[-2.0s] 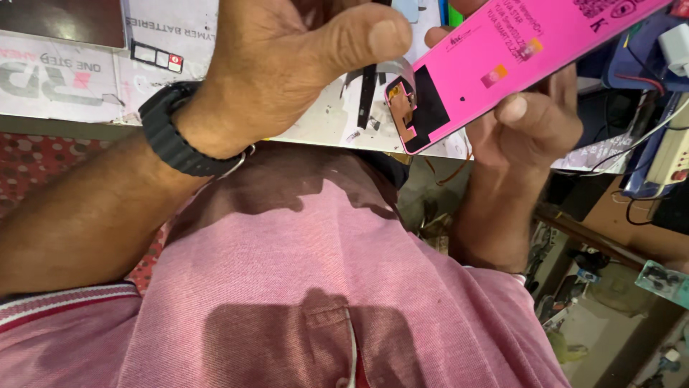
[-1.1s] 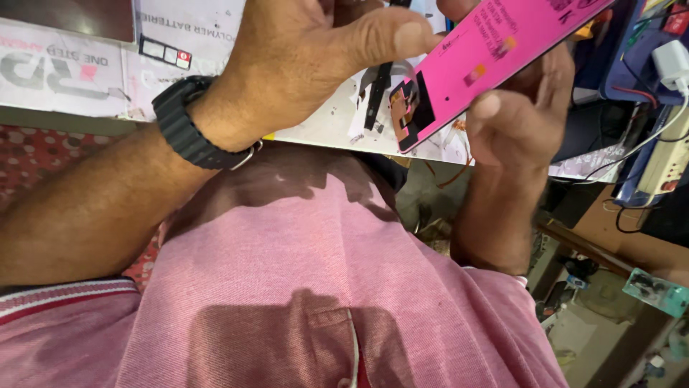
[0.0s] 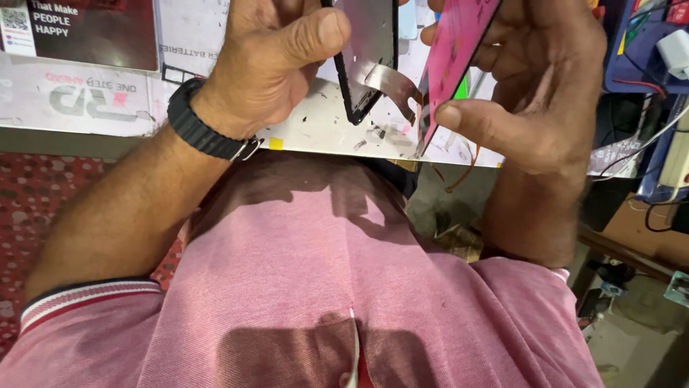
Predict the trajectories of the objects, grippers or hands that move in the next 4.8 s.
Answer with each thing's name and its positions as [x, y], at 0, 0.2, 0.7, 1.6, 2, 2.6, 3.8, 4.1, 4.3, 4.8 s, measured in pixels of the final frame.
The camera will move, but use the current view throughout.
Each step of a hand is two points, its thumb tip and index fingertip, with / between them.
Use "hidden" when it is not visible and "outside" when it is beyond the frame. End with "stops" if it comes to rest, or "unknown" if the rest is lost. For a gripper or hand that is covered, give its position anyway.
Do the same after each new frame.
phone display panel with pink backing: [458, 45] [452, 40] outside [452, 18] [439, 29] [467, 58] [429, 75] [428, 76] [419, 73] [419, 42]
black phone body frame: [366, 45] [365, 40] outside [382, 13] [398, 33] [436, 45] [385, 93] [387, 88] [389, 84] [385, 61]
left hand: [336, 24]/[324, 29] [337, 37]/[328, 27] [379, 61]/outside [368, 49]/outside [401, 70]/outside [480, 55]/[432, 10] [453, 22]/[428, 43] unknown
right hand: [440, 111]/outside [433, 108]/outside [427, 94]/outside [425, 96]/outside [421, 89]/outside [461, 82]/outside [451, 69]/outside [443, 57]/outside [433, 59]/outside [417, 60]/outside

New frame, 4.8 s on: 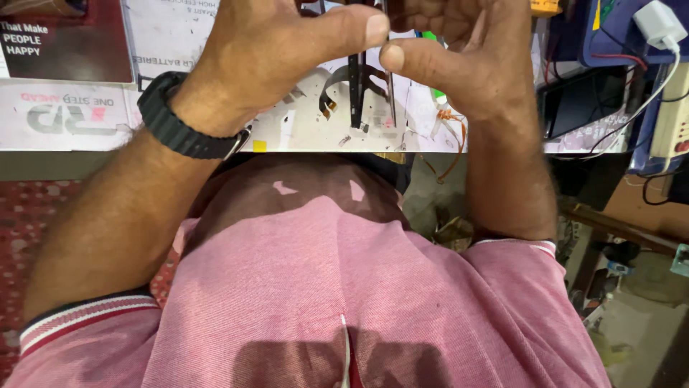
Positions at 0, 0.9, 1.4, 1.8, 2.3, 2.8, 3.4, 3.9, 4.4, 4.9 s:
phone display panel with pink backing: [389, 38] [378, 31] [377, 28] [385, 30] [379, 16] [377, 15] [379, 21] [379, 12] outside outside
black phone body frame: [356, 59] [361, 17] [361, 20] [362, 50] [358, 26] [365, 24] [357, 48] [350, 34] outside outside
left hand: [372, 28]/[361, 16] [373, 48]/[356, 3] [361, 39]/[351, 16] [374, 26]/[349, 21] [381, 31]/outside [384, 43]/outside [383, 14]/outside outside outside outside
right hand: [387, 55]/outside [384, 60]/outside [386, 56]/outside [382, 49]/outside [383, 51]/outside [387, 38]/[447, 22] [380, 52]/outside [432, 24]/outside [414, 66]/[433, 38] [426, 39]/[461, 11]

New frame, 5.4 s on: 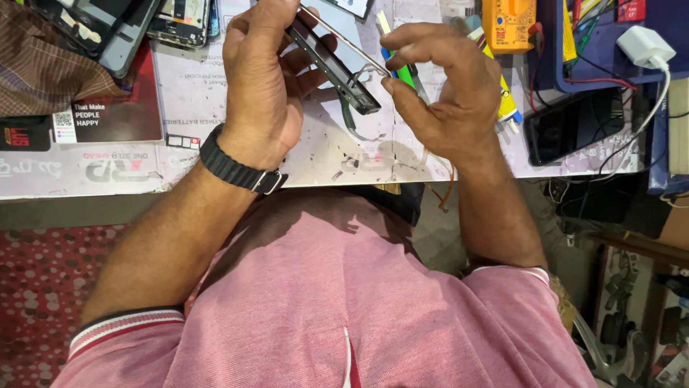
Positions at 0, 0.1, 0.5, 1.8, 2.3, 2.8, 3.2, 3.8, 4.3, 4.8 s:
phone display panel with pink backing: [336, 32] [336, 32] [335, 31] [371, 18] [371, 17] [366, 22] [372, 21] [377, 32] [391, 51] [385, 55]
black phone body frame: [320, 52] [321, 51] [321, 48] [351, 41] [354, 43] [352, 47] [358, 49] [355, 50] [364, 69] [358, 75]
left hand: outside/[296, 19] outside/[298, 17] [300, 1]/outside outside/[321, 1] outside outside outside outside [376, 36]/[358, 21] [373, 41]/[356, 41]
right hand: [385, 75]/[410, 51] [386, 75]/[406, 62] [386, 71]/[358, 67] [411, 62]/[395, 60] [418, 63]/[398, 57] [419, 71]/[392, 64] [419, 71]/[398, 70] [423, 87]/[413, 32] [394, 107]/[396, 53] [395, 97]/[389, 45]

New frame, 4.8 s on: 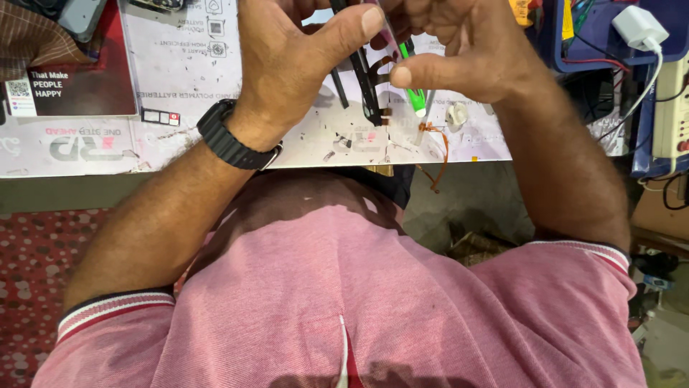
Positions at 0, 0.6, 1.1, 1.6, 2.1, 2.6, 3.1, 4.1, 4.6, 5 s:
phone display panel with pink backing: [385, 34] [361, 19] outside outside outside outside outside hidden hidden hidden
black phone body frame: [357, 56] [348, 41] [319, 12] [316, 17] [317, 17] [319, 26] [324, 23] [300, 27] [288, 4] outside
metal tweezers: hidden hidden hidden hidden hidden hidden hidden [298, 53] [298, 53] [343, 44]
left hand: [374, 18]/[354, 19] outside outside outside outside outside outside outside unknown
right hand: [396, 80]/[389, 24] [397, 42]/outside [398, 54]/[416, 38] [385, 57]/[363, 39] [381, 51]/[375, 51] [407, 68]/outside [384, 63]/outside [440, 91]/[439, 80] [372, 92]/[374, 77] [309, 86]/[297, 74]

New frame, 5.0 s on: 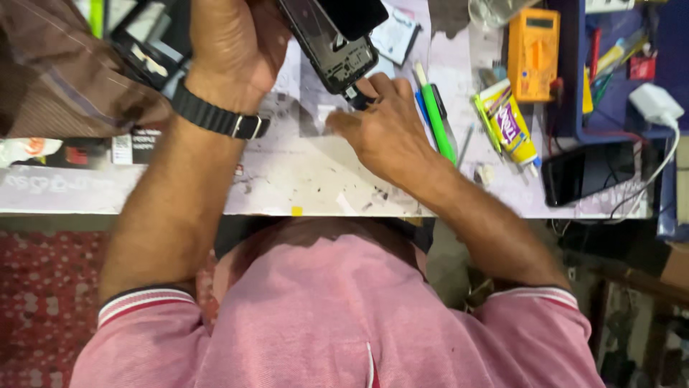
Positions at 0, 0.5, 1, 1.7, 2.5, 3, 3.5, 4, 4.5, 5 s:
black phone body frame: [318, 39] outside [296, 0] [308, 4] [309, 19] [307, 24] [308, 23] [307, 20] [309, 16] [302, 16]
metal tweezers: [378, 101] [453, 97] [409, 62] [395, 45] [376, 39] [368, 47] [364, 47] [360, 43] [362, 41] [361, 48]
right hand: [341, 130]/[331, 119] [448, 109]/[435, 93] [407, 75]/[406, 48] [379, 47]/[386, 26] [386, 44]/[388, 29] [384, 49]/[380, 33] [381, 47]/[375, 32] [375, 49]/[373, 31] [377, 51]/[373, 30] [379, 60]/[373, 37]

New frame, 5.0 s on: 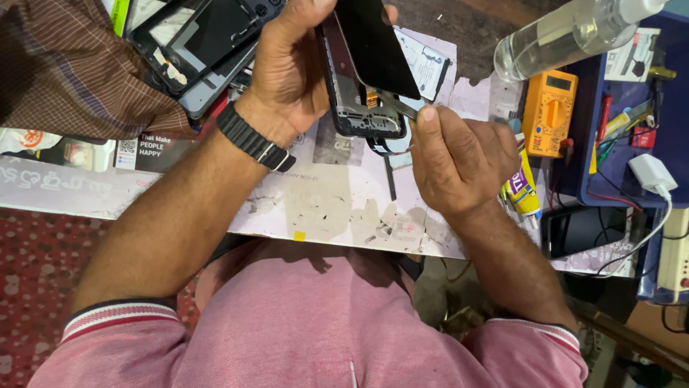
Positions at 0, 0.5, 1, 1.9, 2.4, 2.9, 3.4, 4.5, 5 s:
metal tweezers: [409, 111] [413, 120] [420, 120] [411, 109] [404, 112] [403, 112] [402, 110] [400, 112] [398, 115]
left hand: outside [323, 2]/[375, 9] outside outside outside outside/[365, 0] stops
right hand: [422, 121]/[426, 107] [416, 124]/[431, 113] [424, 135]/[433, 118] [415, 117]/[426, 107] [415, 116]/[418, 107] [417, 117]/[416, 109] [422, 116]/[418, 110] [422, 118]/[416, 112] [419, 120]/[412, 116]

